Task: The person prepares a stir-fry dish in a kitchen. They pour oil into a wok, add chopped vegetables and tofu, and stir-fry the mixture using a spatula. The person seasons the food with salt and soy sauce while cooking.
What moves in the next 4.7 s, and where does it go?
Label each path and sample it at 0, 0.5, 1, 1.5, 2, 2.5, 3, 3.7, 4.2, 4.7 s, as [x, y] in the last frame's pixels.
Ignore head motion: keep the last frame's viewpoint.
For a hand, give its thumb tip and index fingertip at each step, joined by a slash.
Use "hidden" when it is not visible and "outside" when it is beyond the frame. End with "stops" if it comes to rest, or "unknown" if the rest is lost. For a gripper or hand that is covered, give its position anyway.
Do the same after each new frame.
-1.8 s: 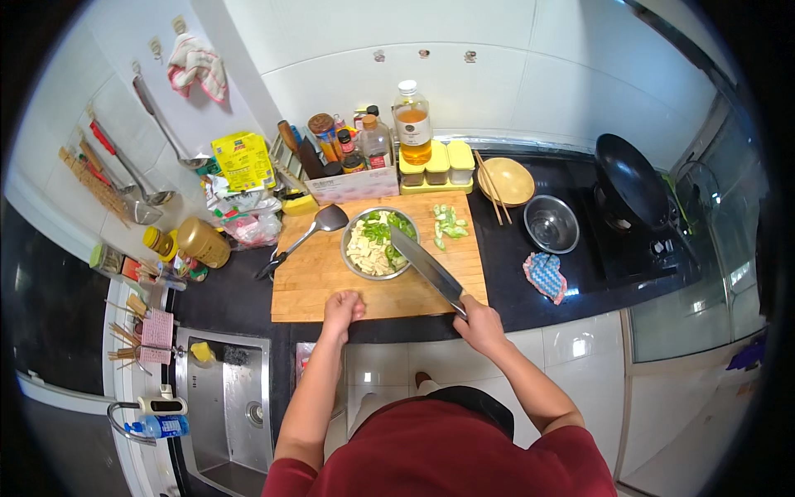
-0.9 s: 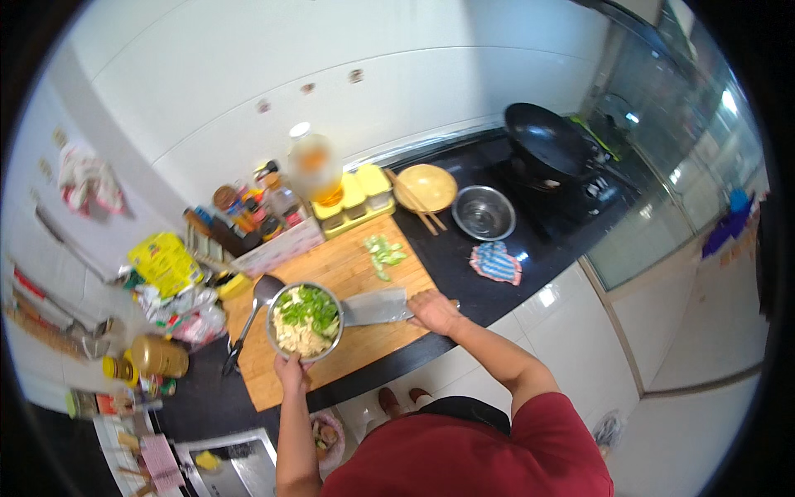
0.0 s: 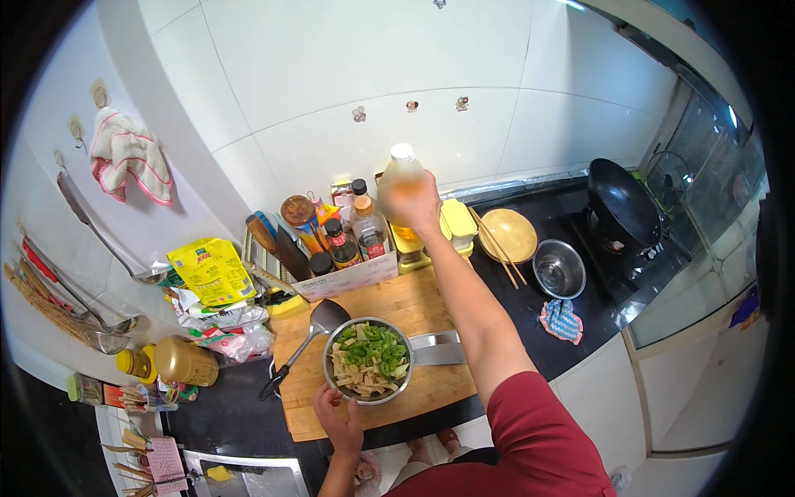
cooking oil bottle: [405, 195] [474, 268] [632, 343] [659, 319] [685, 279] [677, 258] [677, 252] [679, 249] [680, 250] [679, 243]
white bottle cap: [402, 152] [496, 239] [710, 324] [695, 281] [623, 331] [603, 336] [599, 331] [598, 326] [596, 329] [601, 335]
left hand: [353, 401]/[337, 391] [429, 339]/[422, 299] [640, 345]/[655, 323] [653, 283]/[647, 279] [581, 333]/[578, 336] [560, 339]/[560, 340] [558, 336]/[558, 336] [560, 333]/[557, 334] [557, 336]/[557, 336] [562, 342]/[559, 341]
right hand: [385, 198]/[422, 171] [459, 307]/[482, 243] [622, 371]/[624, 318] [648, 342]/[661, 304] [675, 281]/[680, 258] [668, 254]/[672, 239] [668, 248]/[672, 232] [670, 246]/[675, 231] [671, 246]/[676, 231] [670, 236]/[678, 221]

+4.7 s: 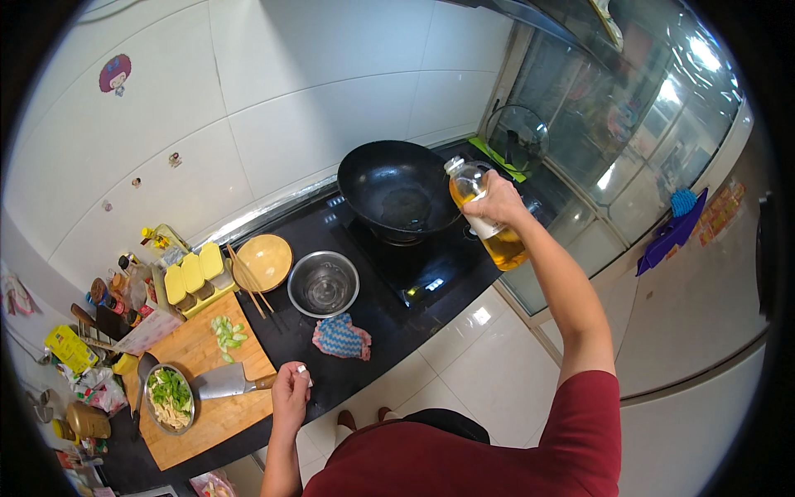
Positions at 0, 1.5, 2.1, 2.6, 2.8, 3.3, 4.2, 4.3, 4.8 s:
cooking oil bottle: [484, 214] [280, 336] [158, 262] stops
white bottle cap: [304, 372] [241, 325] [131, 239] stops
stove knob: [475, 229] [475, 229] [475, 229] [475, 229] [475, 229] [475, 229] [455, 234] [455, 233] [474, 230]
left hand: [306, 372]/[307, 370] [253, 378]/[232, 333] [249, 450]/[233, 436] [220, 410]/[207, 392] [220, 391]/[209, 375] [363, 352]/[352, 339] [441, 351]/[428, 337] stops
right hand: [466, 209]/[485, 185] [287, 361]/[272, 303] [152, 274]/[160, 230] [151, 278]/[168, 227] [177, 288]/[182, 243] [470, 250]/[471, 244] [459, 233]/[460, 224] [460, 233]/[460, 223] [502, 224]/[498, 227]

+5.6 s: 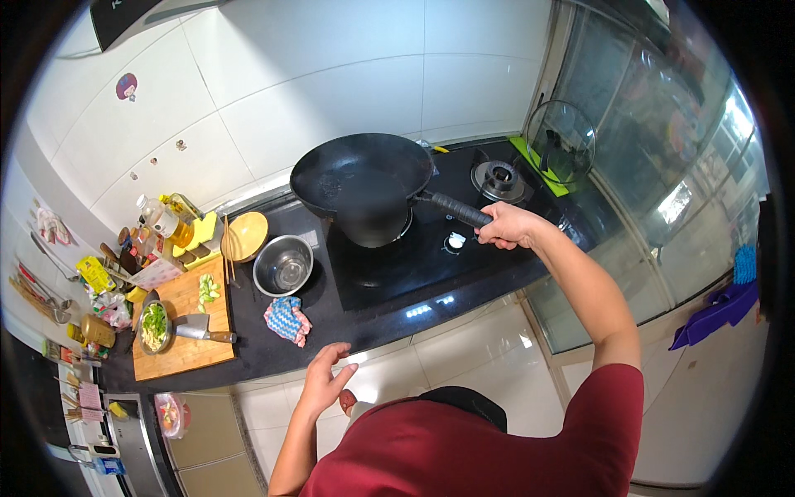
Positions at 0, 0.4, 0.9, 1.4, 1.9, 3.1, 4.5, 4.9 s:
blue and pink dishcloth: [287, 321] [287, 321] [287, 321] [287, 321] [287, 321] [287, 321] [269, 347] [262, 336]
left hand: [355, 367]/[348, 348] [367, 374]/[360, 355] [372, 379]/[365, 360] [370, 385]/[364, 365] [370, 386]/[361, 367] [190, 360]/[193, 358] [218, 349]/[210, 339] [175, 366]/[173, 364]
right hand: [481, 242]/[481, 232] [482, 233]/[482, 224] [482, 229]/[483, 219] [480, 257]/[479, 245] [477, 254]/[483, 249] [250, 350]/[245, 336] [284, 365]/[273, 353] [273, 350]/[265, 331]

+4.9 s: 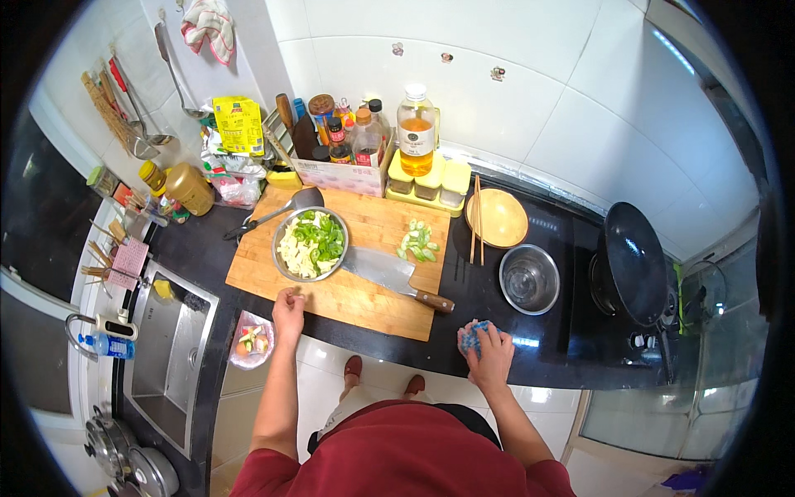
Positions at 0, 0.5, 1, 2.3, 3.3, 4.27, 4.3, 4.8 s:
large steel bowl: [311, 244] [314, 246] [366, 279] [614, 359] [640, 366] [638, 260] [636, 260] [651, 234]
chopped green peppers and tofu: [311, 244] [315, 245] [368, 278] [612, 357] [638, 363] [642, 265] [640, 265] [626, 277]
left hand: [300, 296]/[294, 290] [300, 274]/[305, 268] [336, 299]/[345, 288] [571, 374]/[576, 364] [613, 388]/[611, 380] [445, 426]/[442, 424] [445, 427]/[442, 425] [429, 423]/[423, 418]
right hand: [472, 352]/[478, 331] [372, 332]/[380, 314] [374, 314]/[381, 303] unknown

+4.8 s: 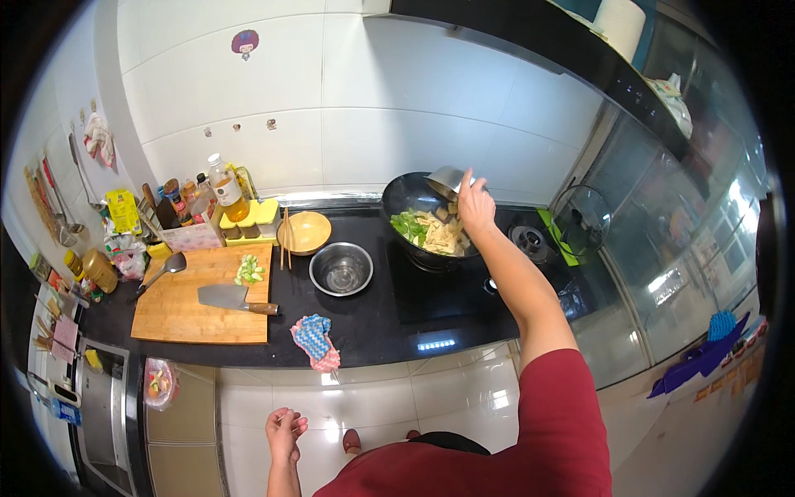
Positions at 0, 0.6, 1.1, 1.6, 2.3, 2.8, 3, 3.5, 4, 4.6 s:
large steel bowl: [448, 185] [529, 248] [429, 375] [238, 343] [206, 317] [200, 318] [203, 321] [184, 303] stops
metal spatula with black handle: [159, 275] [159, 275] [159, 275] [159, 275] [159, 275] [159, 275] [159, 275] [171, 281] [166, 254] [248, 283]
left hand: [289, 411]/[287, 410] [283, 431]/[283, 429] [284, 467]/[287, 464] [194, 391]/[189, 380] [161, 336]/[156, 325] [203, 315]/[205, 312] [201, 309]/[203, 304] [172, 337]/[174, 334] [190, 336]/[192, 331] [214, 334]/[214, 335]
right hand: [469, 193]/[473, 169] [533, 285]/[529, 279] [450, 424]/[440, 417] [242, 369]/[244, 367] [211, 320]/[217, 327] [189, 298]/[193, 289] [171, 288]/[174, 280] [162, 293]/[168, 291] [164, 248]/[167, 249] [239, 325]/[250, 317]

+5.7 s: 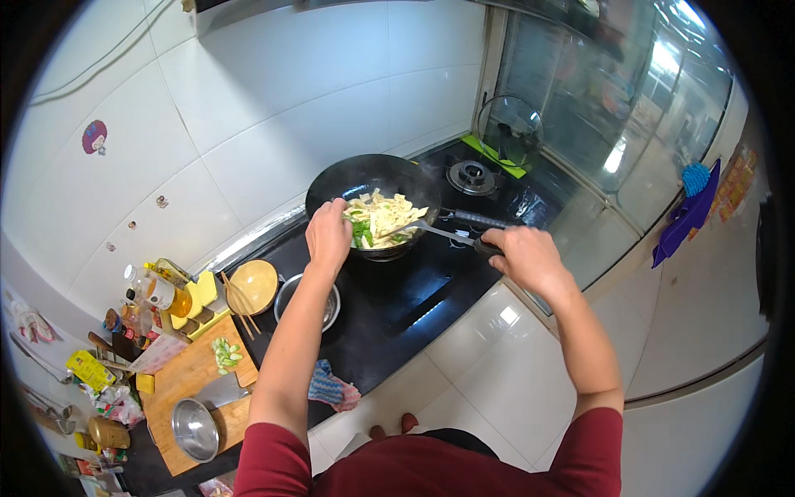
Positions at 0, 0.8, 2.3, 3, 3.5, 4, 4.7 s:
metal spatula with black handle: [437, 231] [443, 186] [398, 183] [439, 220] [440, 171] [386, 192] [400, 183]
left hand: [343, 219]/[344, 212] [288, 418]/[281, 411] [316, 415]/[310, 410] [333, 400]/[327, 393] [327, 407]/[321, 401] [326, 411]/[320, 405] [333, 398]/[326, 391]
right hand: [496, 261]/[492, 243] [467, 183]/[474, 191] [412, 186]/[407, 180] [491, 211]/[464, 206] [462, 173]/[455, 167] [425, 192]/[409, 183] [440, 189]/[426, 183]

